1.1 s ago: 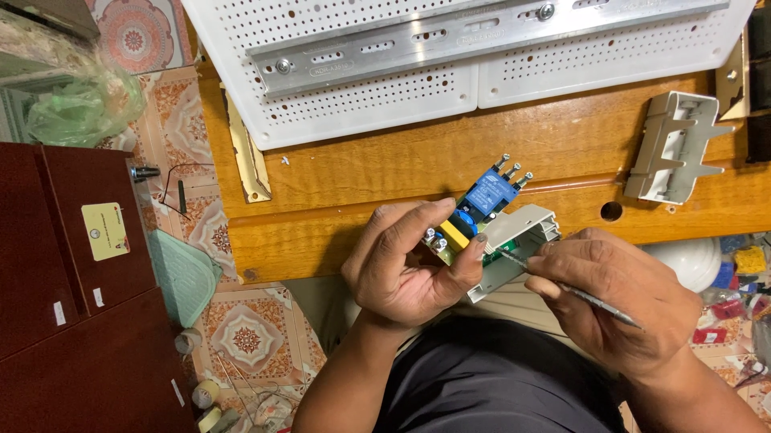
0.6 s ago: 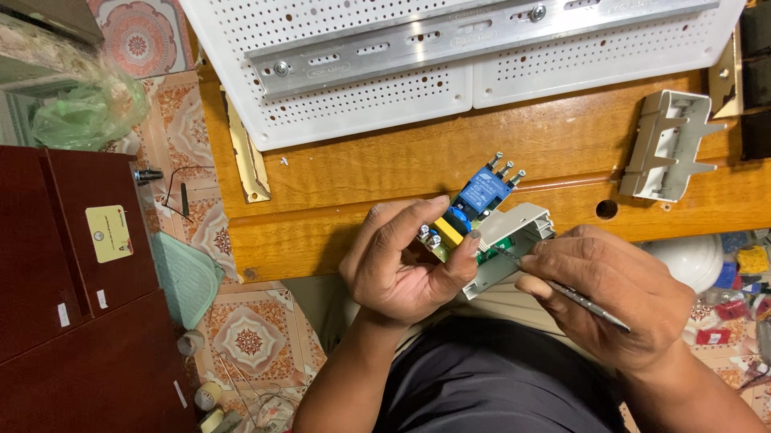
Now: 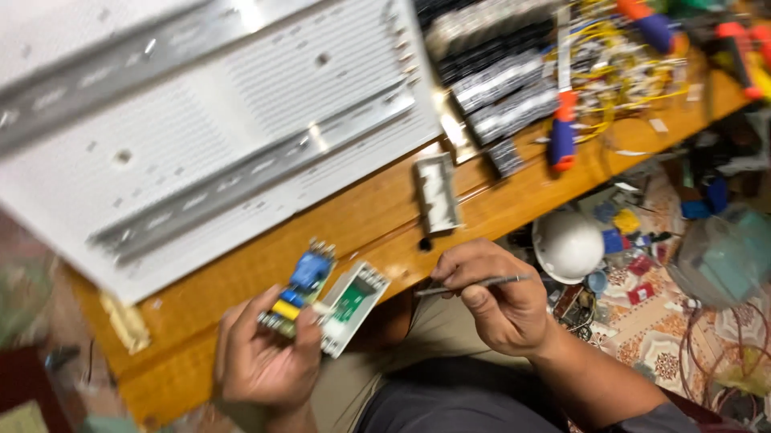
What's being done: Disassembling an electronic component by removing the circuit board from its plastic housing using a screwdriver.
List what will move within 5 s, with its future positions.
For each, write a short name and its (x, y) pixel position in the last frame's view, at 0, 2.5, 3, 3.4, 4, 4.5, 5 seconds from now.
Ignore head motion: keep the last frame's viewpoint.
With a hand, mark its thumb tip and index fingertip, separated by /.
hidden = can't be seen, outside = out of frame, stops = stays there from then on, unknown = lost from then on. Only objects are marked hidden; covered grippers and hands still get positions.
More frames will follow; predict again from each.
circuit board with blue relays: (300, 289) (313, 267) (301, 280) (296, 290) (285, 304) (299, 296) (303, 293)
gray plastic housing with display: (352, 307) (351, 300) (336, 314) (332, 317) (339, 310) (343, 295) (343, 302)
thin metal screwdriver: (472, 285) (497, 202) (482, 184) (485, 189) stops
left hand: (301, 306)/(274, 294) (311, 295)/(282, 271) (304, 309)/(280, 284) (304, 312)/(276, 293) (329, 317)/(265, 332) (311, 316)/(286, 323) (304, 309)/(302, 326)

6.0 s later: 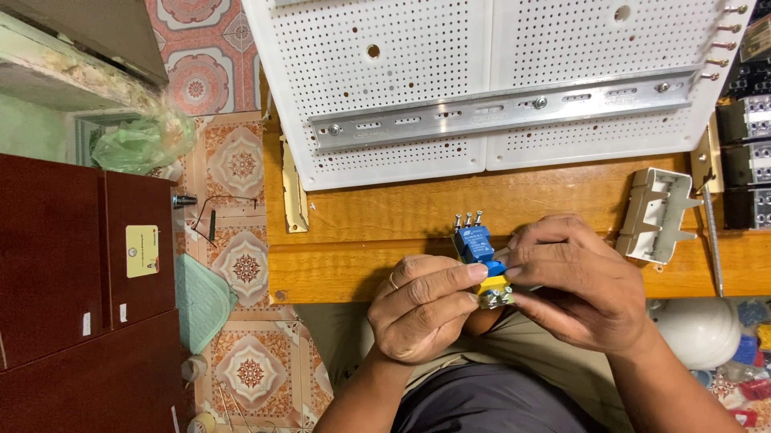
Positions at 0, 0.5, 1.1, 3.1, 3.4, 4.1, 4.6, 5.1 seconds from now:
circuit board with blue relays: (483, 261) (489, 261) (496, 253) (509, 230) (500, 229) (497, 228) (505, 236) (511, 261)
gray plastic housing with display: hidden hidden hidden (525, 281) (518, 278) (514, 278) (510, 278) (505, 287)
left hand: (469, 291)/(474, 299) (479, 290)/(475, 295) (481, 283)/(482, 283) (471, 248)/(462, 227) (461, 245)/(453, 227) (457, 244)/(451, 231) (445, 252)/(461, 256) (456, 257)/(458, 242)

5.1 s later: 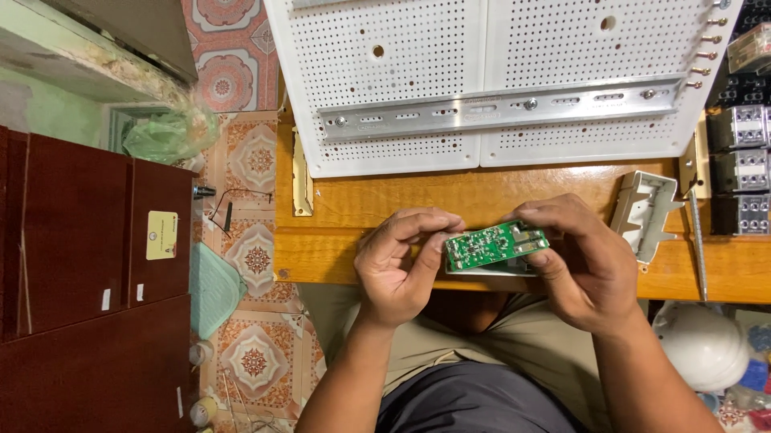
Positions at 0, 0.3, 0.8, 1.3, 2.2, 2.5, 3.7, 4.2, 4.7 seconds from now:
gray plastic housing with display: (488, 268) (491, 226) (476, 225) (475, 223) (472, 225) (473, 225) (480, 228) (485, 274) (485, 274)
left hand: (444, 237)/(446, 224) (465, 274)/(454, 227) (465, 268)/(444, 233) (460, 266)/(444, 231) (460, 269)/(449, 232) (462, 269)/(441, 230) (461, 275)/(445, 235) (458, 272)/(434, 225) (454, 261)/(439, 221)
right hand: (536, 252)/(527, 216) (543, 250)/(538, 220) (535, 253)/(539, 226) (534, 255)/(538, 214) (536, 260)/(566, 203) (531, 256)/(535, 219) (535, 261)/(547, 218) (524, 262)/(528, 215) (527, 268)/(531, 220)

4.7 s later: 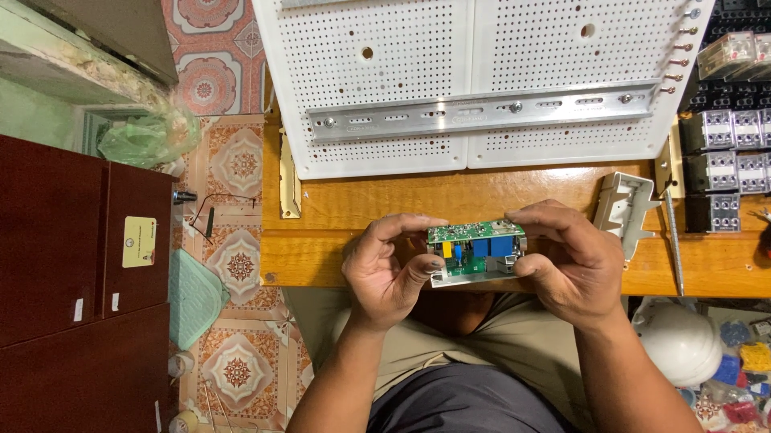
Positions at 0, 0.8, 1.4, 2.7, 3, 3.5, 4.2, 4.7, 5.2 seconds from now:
gray plastic housing with display: (475, 272) (477, 265) (470, 261) (469, 263) (469, 264) (468, 264) (469, 256) (467, 257) (449, 257)
left hand: (445, 259)/(429, 220) (440, 252)/(436, 220) (431, 241)/(433, 212) (429, 241)/(429, 211) (429, 241)/(429, 211) (428, 241)/(428, 211) (430, 247)/(431, 214) (426, 242)/(431, 209) (450, 263)/(435, 195)
right hand: (515, 265)/(518, 219) (536, 250)/(531, 217) (520, 267)/(523, 220) (522, 251)/(524, 219) (524, 253)/(524, 220) (525, 251)/(526, 220) (520, 248)/(524, 204) (512, 250)/(518, 206) (489, 253)/(492, 226)

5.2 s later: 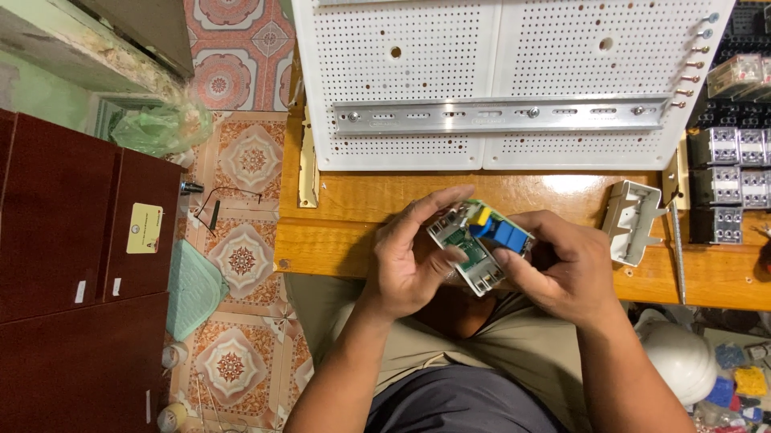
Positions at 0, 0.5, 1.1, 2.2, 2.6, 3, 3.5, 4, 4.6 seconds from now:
circuit board with blue relays: (498, 229) (536, 238) (537, 258) (543, 257) (544, 259) (543, 266) (560, 251) (558, 234) (550, 230)
gray plastic housing with display: (464, 253) (471, 196) (454, 225) (457, 224) (473, 231) (476, 236) (501, 231) (504, 239) (498, 257)
left hand: (469, 255)/(457, 190) (473, 253)/(434, 177) (450, 259)/(424, 212) (449, 288)/(444, 225) (465, 264)/(440, 225) (462, 254)/(456, 236) (472, 254)/(460, 225) (451, 238)/(448, 210) (454, 237)/(450, 207)
right hand: (501, 254)/(504, 227) (519, 253)/(517, 226) (507, 263)/(507, 232) (516, 255)/(512, 226) (520, 251)/(505, 218) (497, 261)/(497, 224) (512, 252)/(510, 228) (520, 254)/(505, 226) (512, 259)/(486, 203)

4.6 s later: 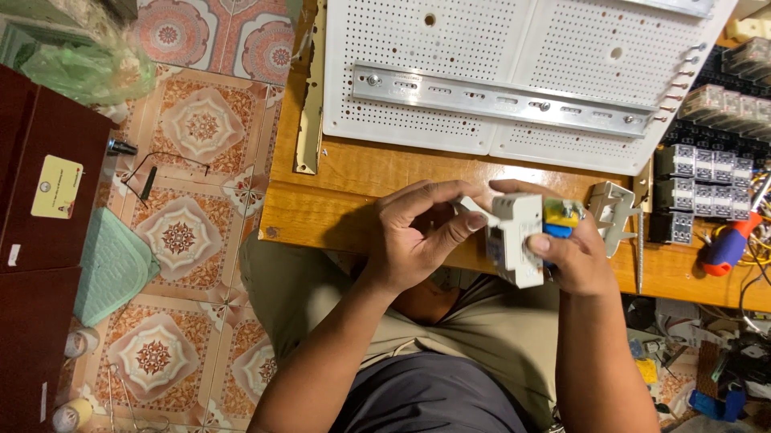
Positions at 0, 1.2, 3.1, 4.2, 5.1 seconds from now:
gray plastic housing with display: (516, 238) (509, 209) hidden hidden (506, 236)
wooden drawer: hidden hidden hidden (500, 274) (520, 347)
left hand: (487, 212)/(482, 183) (497, 212)/(490, 199) unknown
right hand: (523, 243)/(495, 188) (550, 226)/(573, 186) (549, 306)/(549, 329) (538, 305)/(532, 309) (597, 404)/(585, 395)

